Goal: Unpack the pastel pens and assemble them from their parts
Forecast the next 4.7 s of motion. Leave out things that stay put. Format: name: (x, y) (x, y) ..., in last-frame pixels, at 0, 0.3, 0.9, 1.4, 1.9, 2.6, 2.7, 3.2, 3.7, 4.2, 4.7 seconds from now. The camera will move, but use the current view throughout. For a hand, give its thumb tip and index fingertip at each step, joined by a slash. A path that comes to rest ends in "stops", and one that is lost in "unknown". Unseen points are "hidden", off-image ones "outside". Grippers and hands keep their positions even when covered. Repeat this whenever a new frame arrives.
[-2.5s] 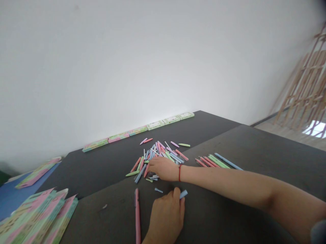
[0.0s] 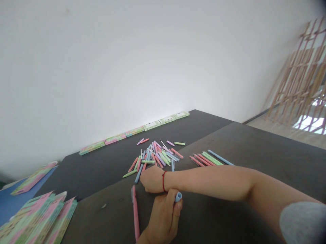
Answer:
blue pen barrel: (178, 197) (174, 187) (181, 183) (181, 185) (181, 185) (179, 198) (179, 199) (176, 201) (173, 205) stops
white ink refill: (157, 178) (157, 178) (157, 178) (157, 178) (157, 178) (157, 178) (157, 178) (157, 178) (157, 175) (179, 191) (149, 181)
left hand: (178, 203)/(182, 208) (173, 190)/(177, 196) (175, 191)/(178, 189) (177, 194)/(179, 191) (176, 194)/(178, 192) (169, 201)/(177, 203) (167, 202)/(177, 200) (174, 203)/(180, 209) (171, 200)/(178, 202) (171, 190)/(176, 195) (147, 174)/(149, 181)
right hand: (145, 186)/(147, 183) (171, 175)/(167, 175) (181, 181)/(176, 180) (181, 189)/(170, 177) (182, 189)/(178, 185) (166, 180)/(165, 177) (163, 176)/(162, 177) (159, 176)/(158, 174) (162, 178)/(162, 177) (179, 194)/(178, 194) (178, 175)/(173, 172)

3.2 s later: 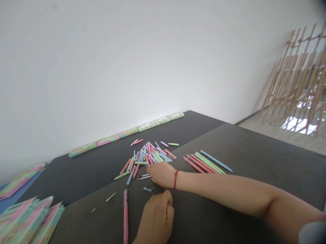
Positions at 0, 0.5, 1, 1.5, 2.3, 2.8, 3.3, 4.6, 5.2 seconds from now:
white ink refill: (145, 178) (148, 177) (170, 192) (140, 183) (138, 185) (146, 184) (162, 178) (167, 182) (154, 185)
small blue pen plunger: (147, 189) (147, 189) (147, 189) (147, 189) (147, 189) (157, 188) (167, 168) (169, 173) (169, 171)
blue pen tube: (166, 167) (166, 167) (166, 167) (166, 169) (171, 171) stops
left hand: (165, 204)/(171, 210) (163, 201)/(169, 204) (163, 192)/(168, 196) (139, 176)/(140, 183) (138, 176)/(140, 180) (147, 177)/(147, 177) (160, 184)/(158, 182) (164, 188)/(167, 189) (153, 177)/(155, 178)
right hand: (152, 177)/(151, 175) (154, 179)/(154, 179) (171, 195)/(170, 195) (170, 176)/(165, 173) (149, 190)/(150, 185) (161, 186)/(159, 185) (170, 176)/(167, 172) (167, 177)/(166, 176) (169, 176)/(165, 172)

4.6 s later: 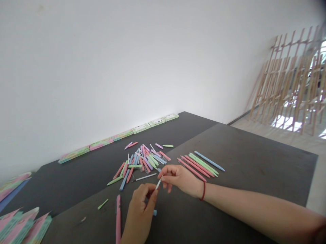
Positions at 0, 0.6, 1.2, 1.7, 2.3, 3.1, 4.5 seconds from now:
white ink refill: (157, 186) (143, 189) (139, 186) (155, 197) (155, 199) stops
small blue pen plunger: (161, 176) (162, 174) (151, 192) hidden hidden hidden hidden
left hand: (157, 191)/(161, 192) (145, 181)/(148, 182) (140, 181)/(145, 180) (157, 189)/(162, 192) (156, 189)/(162, 195) (157, 190)/(162, 194) (159, 191)/(162, 200)
right hand: (161, 180)/(159, 179) (162, 179)/(159, 175) (165, 151)/(163, 152) (158, 153)/(159, 153) (130, 163)/(131, 164) (136, 160)/(136, 163) (194, 213)/(196, 210)

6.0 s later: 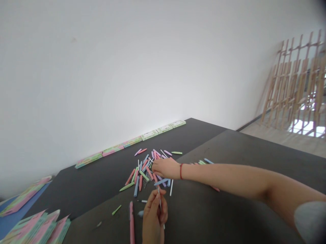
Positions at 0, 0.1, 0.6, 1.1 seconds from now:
right hand: (154, 173)/(155, 172) (149, 165)/(148, 165) (139, 172)/(136, 169) (162, 174)/(161, 174)

